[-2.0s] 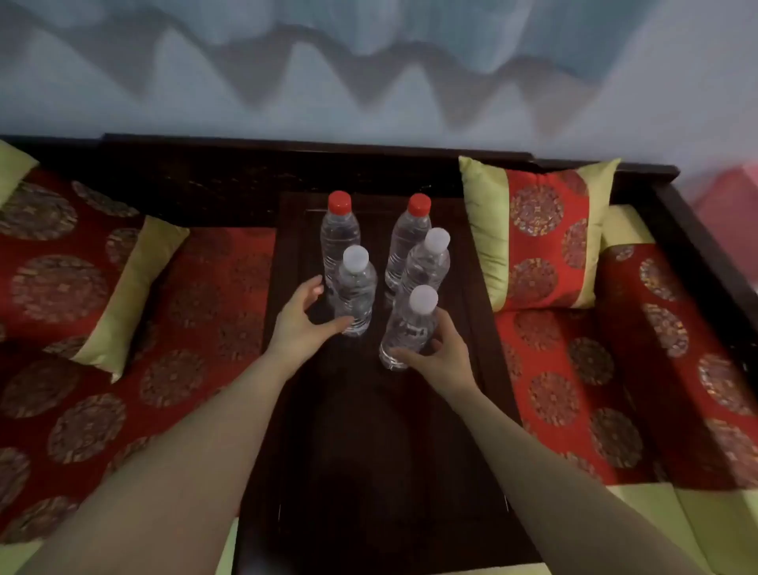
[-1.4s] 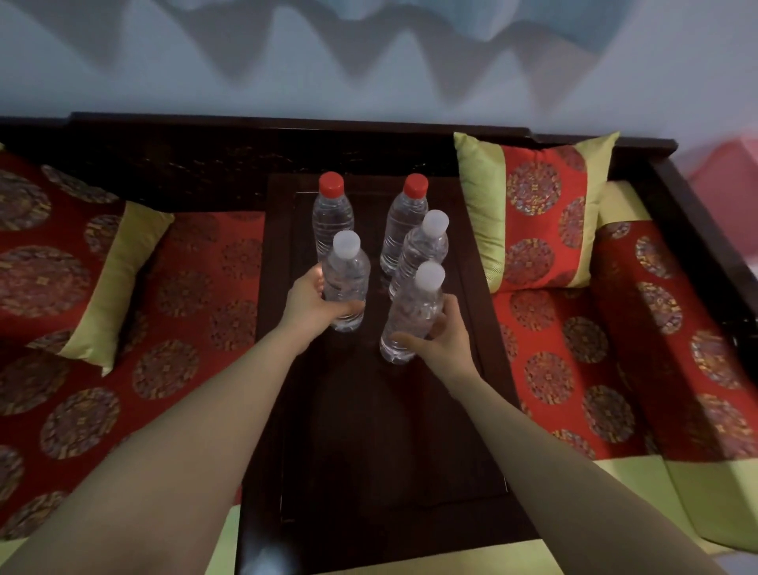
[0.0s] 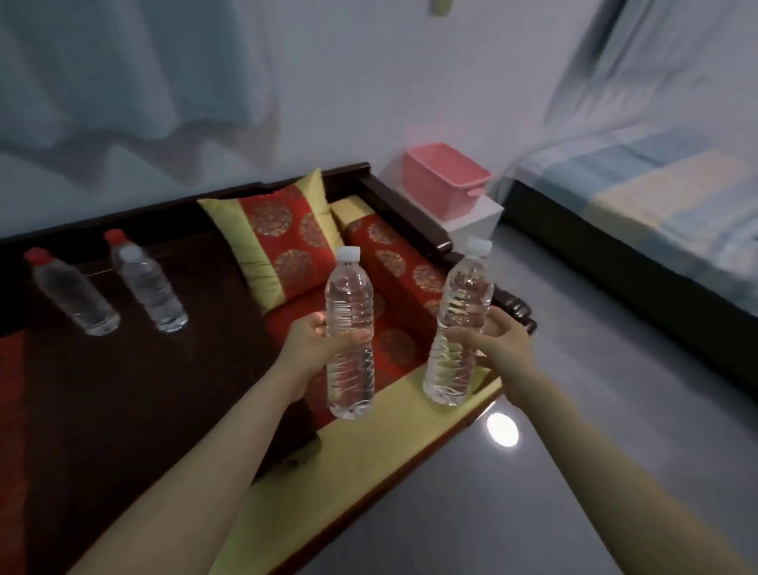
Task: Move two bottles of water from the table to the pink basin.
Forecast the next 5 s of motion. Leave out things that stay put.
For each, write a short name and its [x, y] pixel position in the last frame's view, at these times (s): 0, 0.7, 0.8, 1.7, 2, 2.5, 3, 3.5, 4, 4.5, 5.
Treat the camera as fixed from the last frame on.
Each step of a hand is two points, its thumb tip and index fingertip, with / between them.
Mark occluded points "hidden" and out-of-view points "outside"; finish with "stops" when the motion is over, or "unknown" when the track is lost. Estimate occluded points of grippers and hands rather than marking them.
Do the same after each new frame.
white-capped water bottle: [349, 336] [618, 267] [620, 257] [541, 148] [491, 133] [443, 134] [427, 152] [424, 157] [423, 158] [434, 142] [438, 142]
white-capped water bottle: [458, 325] [710, 270] [701, 259] [584, 132] [526, 126] [468, 133] [441, 151] [435, 161] [434, 160] [444, 141] [443, 146]
left hand: [370, 336]/[358, 324] [636, 273]/[609, 262] [634, 258]/[615, 251] [544, 152]/[531, 150] [493, 140]/[484, 135] [447, 140]/[437, 136] [434, 156]/[425, 156] [428, 165]/[423, 158] [431, 164]/[413, 163] [434, 145]/[422, 137] [434, 146]/[428, 138]
right hand: [446, 338]/[461, 315] [704, 273]/[701, 265] [696, 260]/[693, 256] [577, 138]/[573, 135] [523, 131]/[518, 129] [468, 138]/[467, 134] [437, 158]/[441, 151] [432, 167]/[439, 161] [431, 166]/[438, 160] [440, 136]/[439, 130] [442, 145]/[438, 141]

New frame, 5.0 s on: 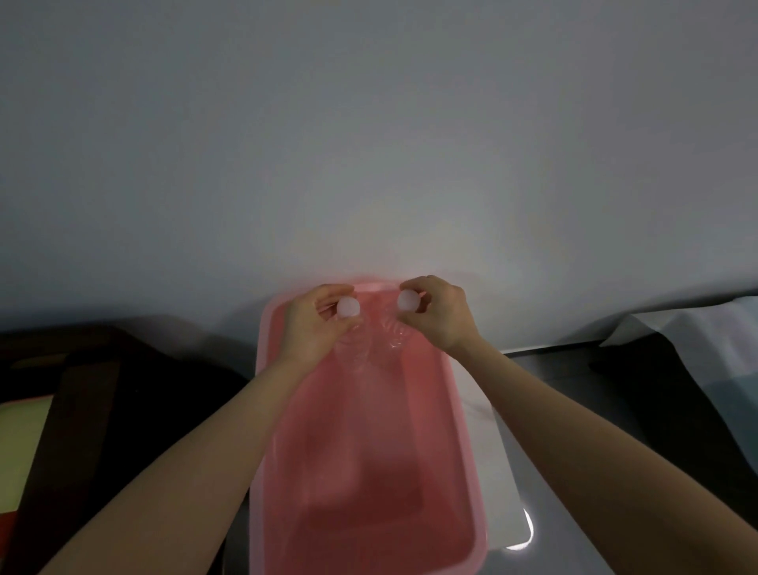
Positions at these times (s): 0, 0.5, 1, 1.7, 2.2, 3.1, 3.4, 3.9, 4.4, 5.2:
white-capped water bottle: [398, 327] [394, 327] [387, 343] stops
left hand: [359, 322]/[353, 289] [359, 323]/[349, 293] [231, 325]/[217, 291] unknown
right hand: [402, 316]/[402, 293] [401, 316]/[395, 294] [376, 282]/[375, 246] unknown

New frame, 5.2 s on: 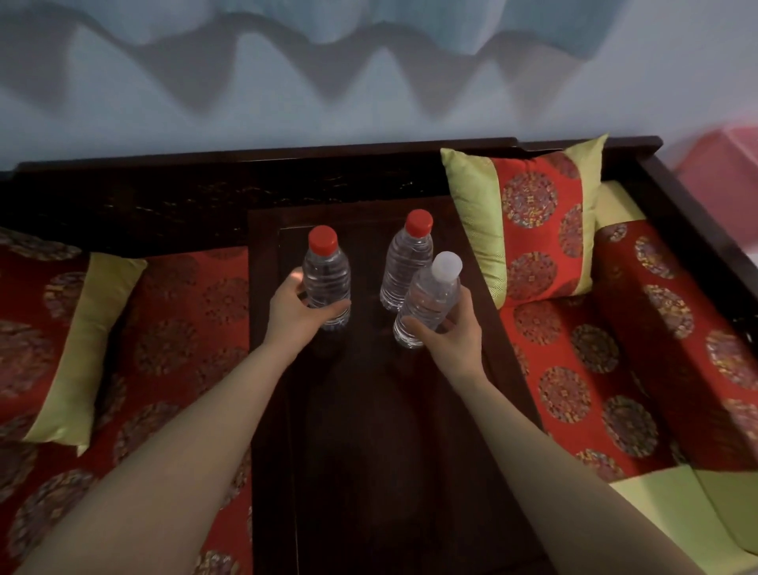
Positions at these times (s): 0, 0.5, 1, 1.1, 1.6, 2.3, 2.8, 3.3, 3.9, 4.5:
white-capped water bottle: [428, 301] [451, 337] [618, 429] [689, 475] outside outside outside outside outside outside
red-capped water bottle: [327, 280] [312, 322] [410, 392] [466, 416] outside outside outside outside outside outside
left hand: [349, 306]/[329, 275] [331, 339]/[315, 319] [439, 418]/[419, 382] [503, 452]/[472, 402] outside outside outside outside outside outside
right hand: [403, 322]/[436, 286] [431, 352]/[451, 326] [604, 440]/[618, 410] [677, 480]/[688, 452] outside outside outside outside outside outside

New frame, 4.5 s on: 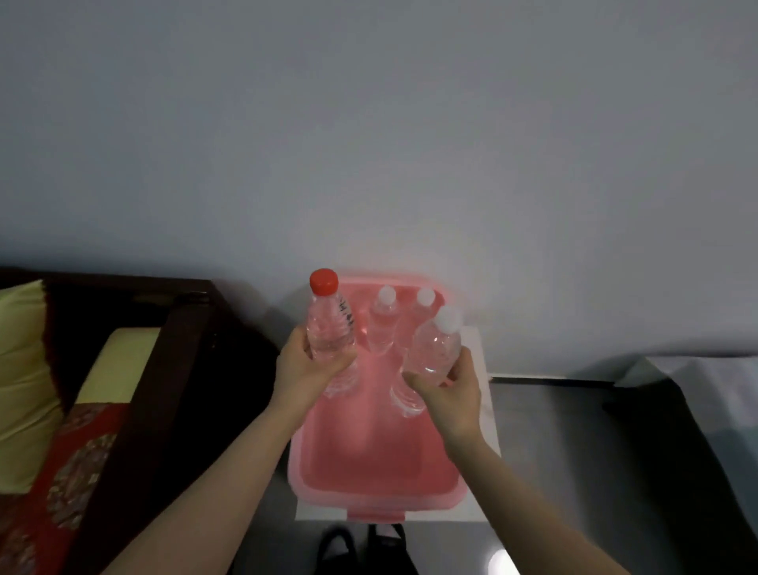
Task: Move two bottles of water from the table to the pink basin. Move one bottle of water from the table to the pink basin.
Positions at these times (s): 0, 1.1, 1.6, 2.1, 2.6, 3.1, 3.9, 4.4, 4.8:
white-capped water bottle: [428, 362] [415, 348] [420, 353] [417, 348] [415, 343] [416, 337] [414, 341] [404, 370] hidden
red-capped water bottle: [332, 334] [351, 327] [351, 323] [350, 311] stops
left hand: [355, 356]/[330, 330] [370, 335]/[339, 317] [371, 332]/[346, 315] [371, 317]/[346, 290] [354, 313]/[350, 277] [353, 308]/[353, 281] [348, 307]/[349, 278] [133, 308]/[95, 264] unknown
right hand: [404, 378]/[430, 353] [392, 350]/[423, 338] [395, 352]/[433, 347] [398, 345]/[439, 335] [411, 342]/[424, 318] [417, 332]/[439, 297] [415, 342]/[423, 318] [321, 285]/[329, 245] unknown

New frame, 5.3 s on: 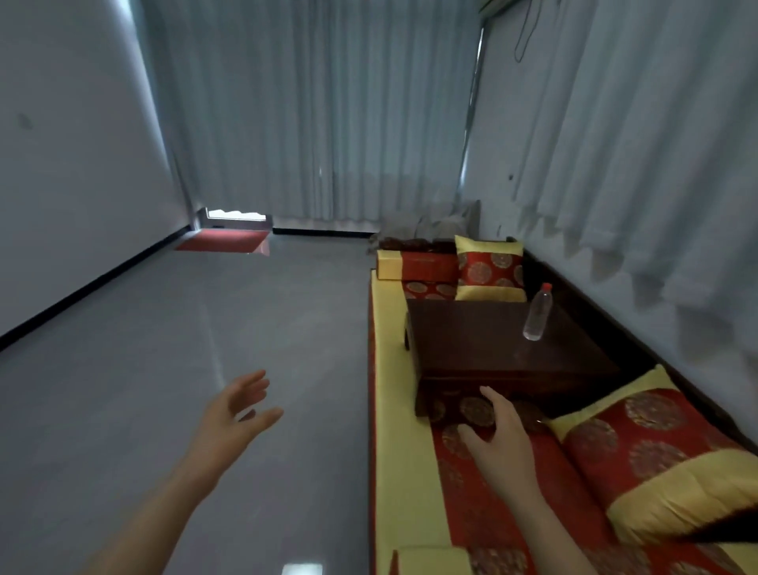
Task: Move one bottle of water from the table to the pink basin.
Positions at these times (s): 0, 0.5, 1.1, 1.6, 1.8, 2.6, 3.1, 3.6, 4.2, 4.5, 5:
red-capped water bottle: [538, 313] [538, 313] [538, 313] [538, 313] [538, 313] [538, 313] [538, 309] [527, 299] [497, 271] [476, 275] [420, 304]
left hand: [281, 414]/[270, 375] [257, 318]/[254, 297] [319, 244]/[322, 236] [413, 243]/[422, 237] [443, 248]/[453, 241] [522, 303]/[537, 300] [528, 311]/[544, 302] [519, 292]/[530, 291] [493, 258]/[505, 254] [468, 263]/[483, 257] [408, 289]/[433, 284]
right hand: [461, 425]/[480, 386] [380, 338]/[398, 323] [395, 281]/[410, 275] [445, 282]/[461, 282] [471, 285]/[486, 284] [527, 317]/[545, 323] [522, 323]/[544, 329] [505, 303]/[527, 308] [477, 283]/[496, 280] [451, 287]/[472, 286] [394, 315]/[408, 312]

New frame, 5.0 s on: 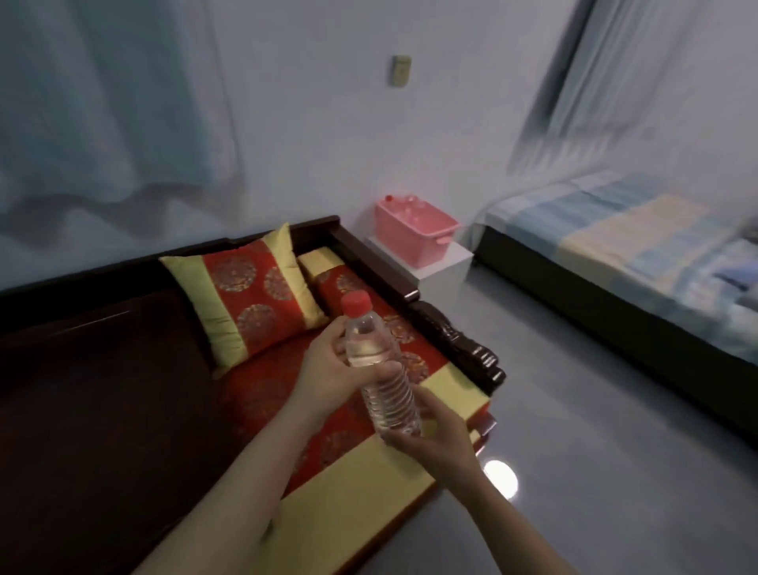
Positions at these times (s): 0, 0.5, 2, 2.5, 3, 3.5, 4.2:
red-capped water bottle: [381, 368] [626, 322] [477, 184] [424, 200] [408, 222] [409, 218] [409, 212]
left hand: [397, 371]/[377, 327] [663, 323]/[632, 293] [492, 178]/[479, 168] [437, 188]/[423, 184] [418, 210]/[405, 206] [416, 219]/[403, 214] [416, 214]/[405, 206]
right hand: [380, 437]/[396, 388] [623, 375]/[627, 339] [489, 203]/[480, 193] [432, 216]/[425, 209] [422, 233]/[413, 233] stops

